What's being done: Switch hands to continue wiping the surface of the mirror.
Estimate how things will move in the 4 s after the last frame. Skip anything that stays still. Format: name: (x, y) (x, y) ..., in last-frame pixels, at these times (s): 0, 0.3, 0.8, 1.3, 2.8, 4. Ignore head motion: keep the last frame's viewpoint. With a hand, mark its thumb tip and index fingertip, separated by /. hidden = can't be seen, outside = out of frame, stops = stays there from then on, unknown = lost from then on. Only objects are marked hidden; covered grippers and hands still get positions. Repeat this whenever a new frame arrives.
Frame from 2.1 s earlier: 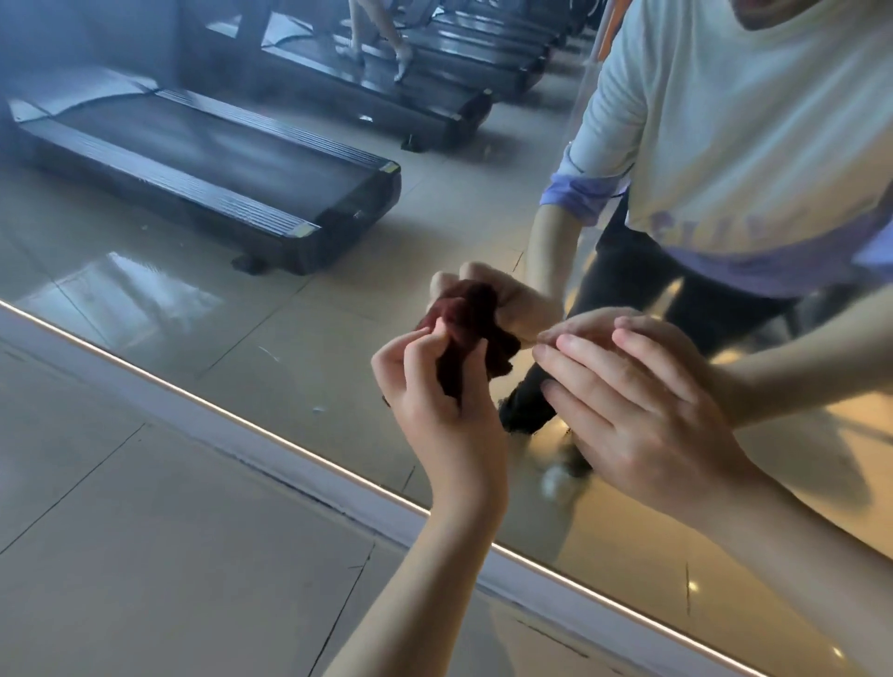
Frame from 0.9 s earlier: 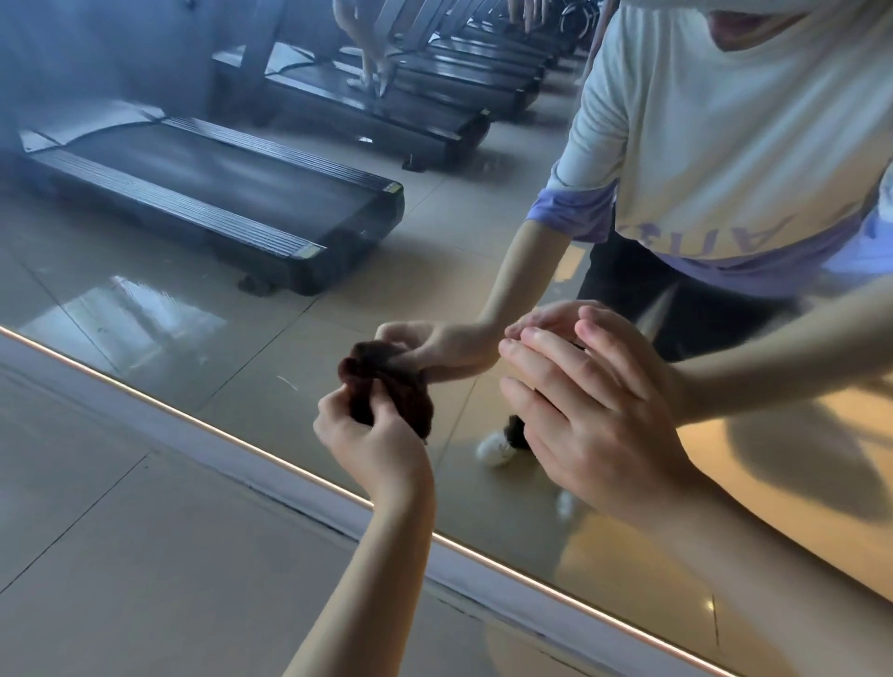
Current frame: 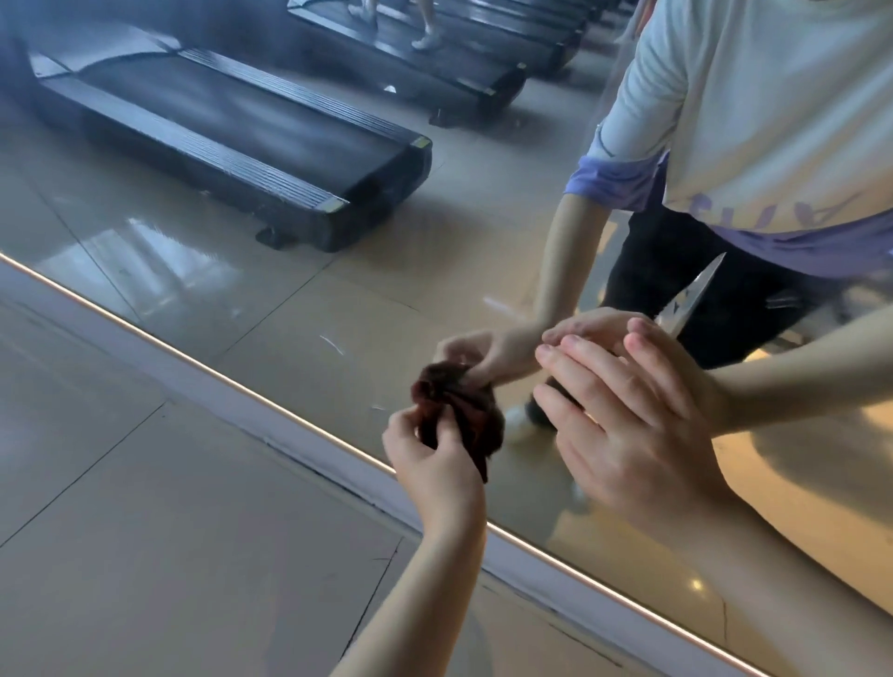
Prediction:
dark reddish-brown cloth: (451, 416) (401, 420) (399, 409) (387, 403) (335, 349) (311, 259)
left hand: (436, 408)/(435, 410) (388, 414)/(389, 415) (388, 407)/(386, 406) (373, 398)/(373, 400) (331, 343)/(329, 343) (318, 272)/(298, 268)
right hand: (568, 381)/(548, 372) (501, 369)/(489, 360) (503, 371)/(485, 359) (483, 370)/(473, 361) (430, 343)/(426, 342) (382, 269)/(369, 246)

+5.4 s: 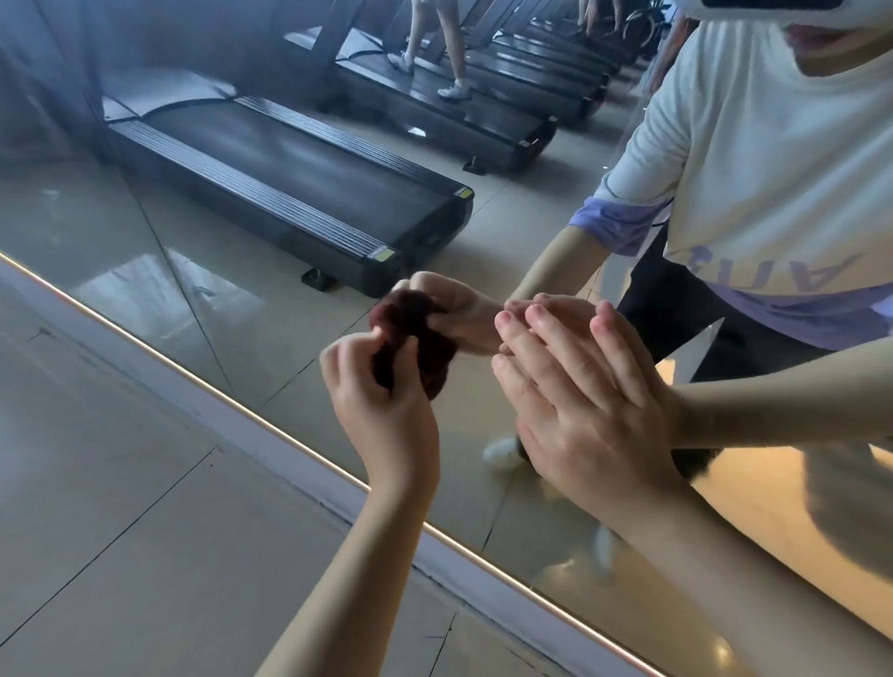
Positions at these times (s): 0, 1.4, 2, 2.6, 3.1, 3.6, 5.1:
dark reddish-brown cloth: (400, 345) (368, 384) (357, 395) (379, 406) (375, 418) (353, 414) (336, 373)
left hand: (398, 345)/(391, 351) (363, 366)/(358, 370) (347, 386)/(343, 388) (374, 392)/(369, 400) (371, 411)/(367, 415) (338, 401)/(338, 404) (321, 363)/(319, 365)
right hand: (524, 361)/(505, 329) (523, 371)/(504, 335) (520, 368)/(503, 333) (439, 376)/(426, 345) (434, 377)/(422, 353) (439, 375)/(424, 351) (448, 376)/(430, 351)

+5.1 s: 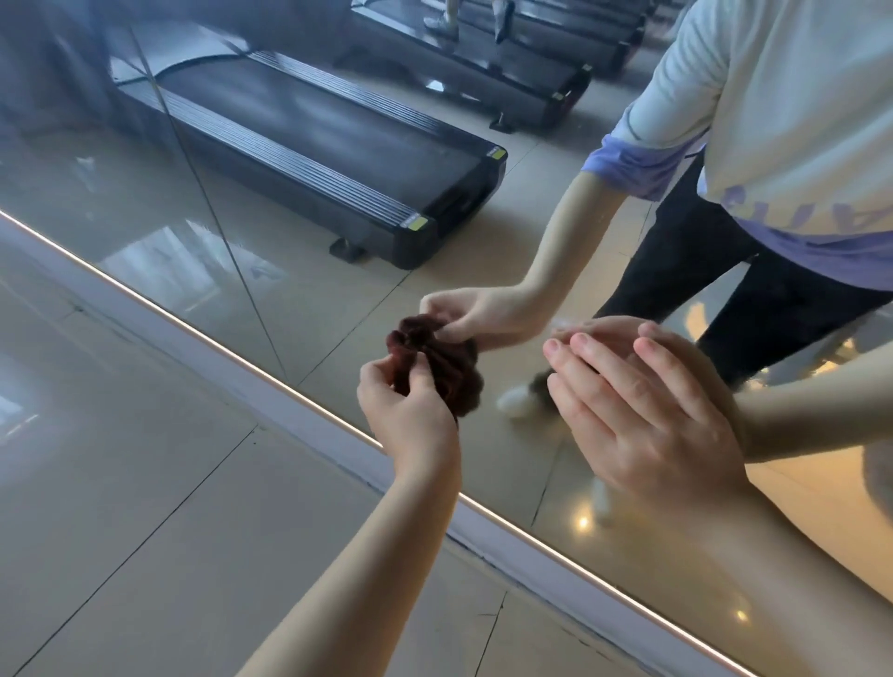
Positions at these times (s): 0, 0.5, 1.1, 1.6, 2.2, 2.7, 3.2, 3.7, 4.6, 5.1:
dark reddish-brown cloth: (424, 367) (391, 352) (356, 328) (353, 309) (397, 303) (480, 290) (430, 263) (463, 312) (339, 335) (325, 336)
left hand: (405, 356)/(408, 360) (375, 341)/(376, 347) (354, 321)/(349, 323) (345, 299)/(341, 303) (397, 308)/(393, 309) (491, 301)/(484, 284) (434, 274)/(426, 273) (470, 322)/(468, 326) (316, 320)/(315, 320) (314, 331)/(311, 332)
right hand: (579, 378)/(559, 349) (467, 333)/(452, 310) (460, 336)/(449, 305) (458, 340)/(446, 307) (526, 336)/(512, 336) (610, 329)/(590, 305) (615, 324)/(594, 293) (611, 320)/(587, 302) (441, 301)/(429, 295) (382, 278)/(372, 272)

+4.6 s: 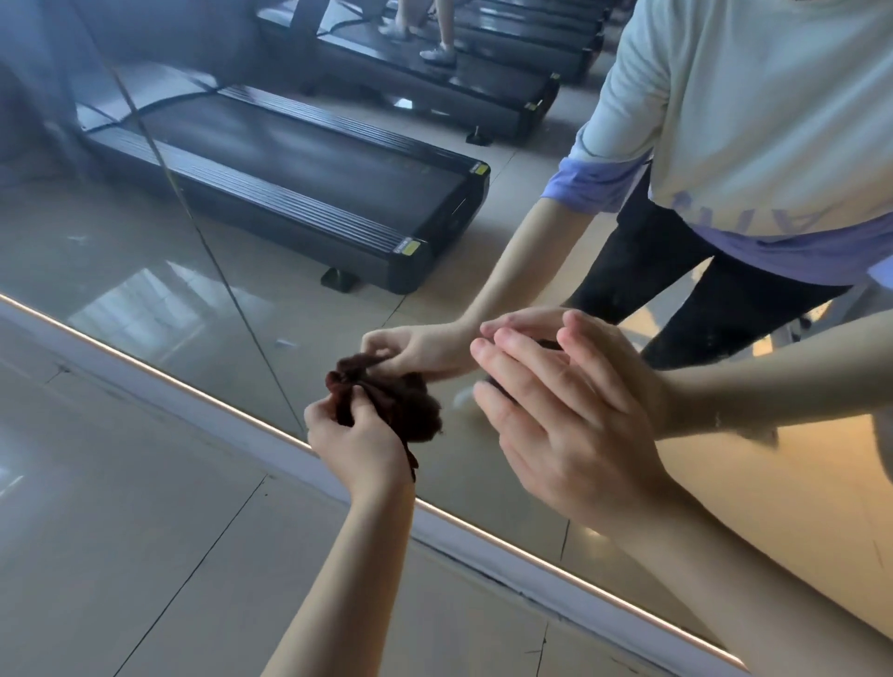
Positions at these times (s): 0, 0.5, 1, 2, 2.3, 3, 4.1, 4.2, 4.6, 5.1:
dark reddish-brown cloth: (374, 402) (356, 402) (332, 404) (285, 345) (281, 360) (289, 300) (305, 393) (308, 383) (297, 346) (279, 342)
left hand: (347, 388)/(349, 391) (343, 397)/(342, 401) (310, 389)/(311, 394) (277, 340)/(272, 344) (258, 347)/(258, 353) (290, 301)/(278, 308) (281, 373)/(285, 355) (288, 374)/(294, 355) (277, 328)/(257, 327) (315, 360)/(313, 347)
right hand: (506, 376)/(487, 367) (433, 353)/(418, 344) (422, 358)/(409, 353) (398, 372)/(385, 358) (395, 368)/(383, 360) (402, 375)/(392, 358) (416, 382)/(401, 369) stops

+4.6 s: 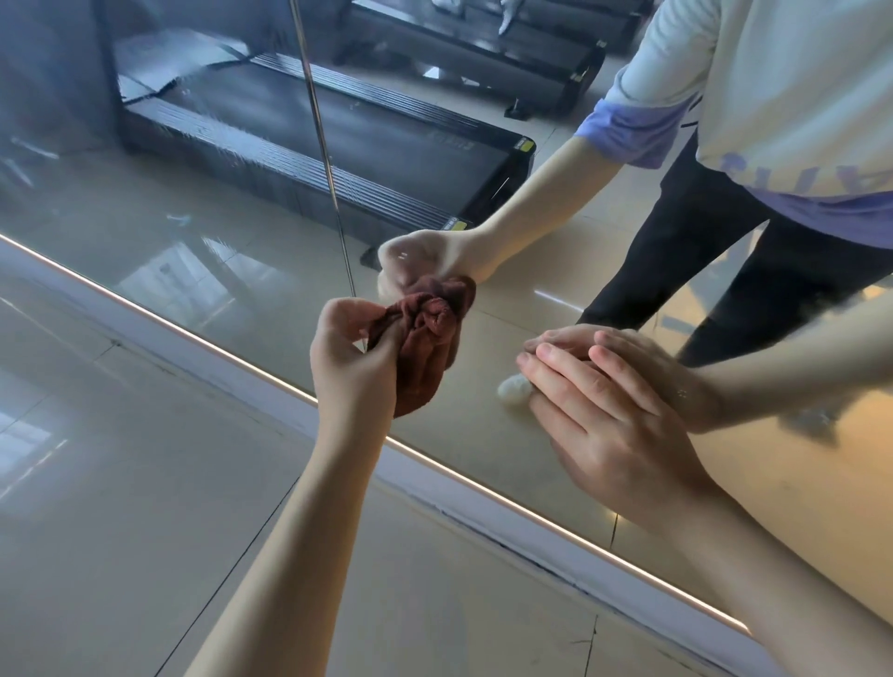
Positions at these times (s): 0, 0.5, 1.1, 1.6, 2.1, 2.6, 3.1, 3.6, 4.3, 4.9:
dark reddish-brown cloth: (421, 342) (412, 339) (405, 320) (416, 333) (425, 367) (415, 393) (404, 382) (387, 317) (392, 273) (291, 230)
left hand: (397, 321)/(384, 321) (448, 359)/(449, 345) (379, 312)/(388, 319) (426, 332)/(407, 316) (436, 360)/(430, 371) (416, 393)/(413, 392) (398, 382)/(399, 371) (393, 328)/(404, 324) (428, 283)/(379, 254) (306, 236)/(264, 224)
right hand: (554, 392)/(534, 375) (557, 393)/(533, 368) (560, 399)/(536, 374) (559, 395)/(533, 374) (556, 396)/(534, 385) (552, 392)/(530, 378) (552, 392)/(531, 374) (556, 395)/(532, 378) (508, 299)/(487, 280) (503, 280)/(476, 251)

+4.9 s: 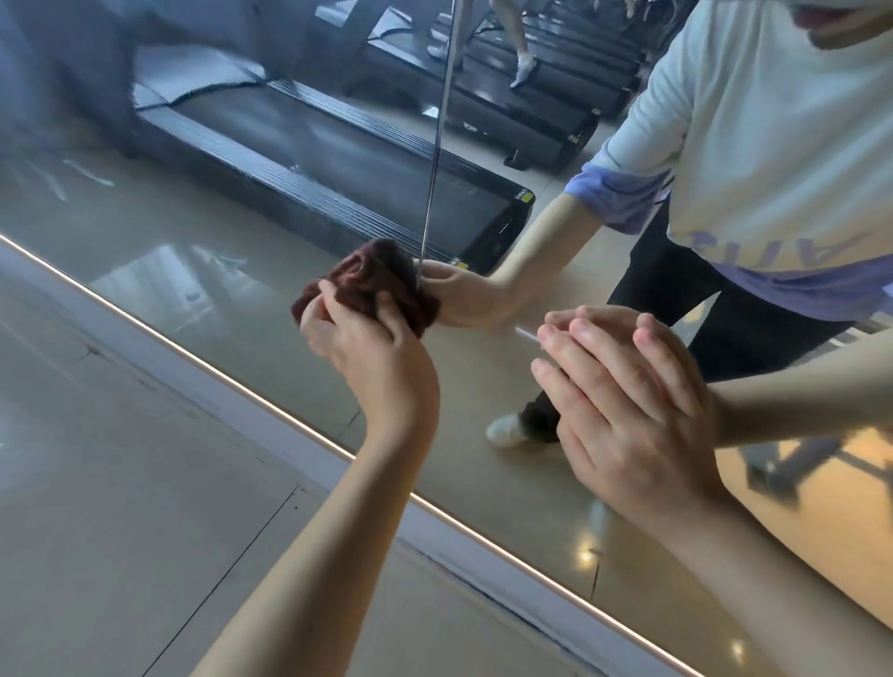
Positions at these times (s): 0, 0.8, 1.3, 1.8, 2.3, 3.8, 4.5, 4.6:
dark reddish-brown cloth: (357, 290) (370, 280) (357, 281) (314, 280) (280, 265) (221, 265) (218, 280) (218, 283)
left hand: (376, 300)/(327, 279) (411, 281)/(332, 264) (356, 275)/(310, 283) (289, 255)/(300, 294) (249, 244)/(264, 274) (216, 257)/(223, 253) (215, 270)/(224, 276) (210, 273)/(222, 285)
right hand: (575, 370)/(546, 337) (574, 308)/(546, 270) (550, 289)/(520, 249) (423, 201)/(410, 180) (378, 195)/(366, 175) (272, 199)/(272, 180) (265, 213)/(252, 186) (263, 214)/(255, 189)

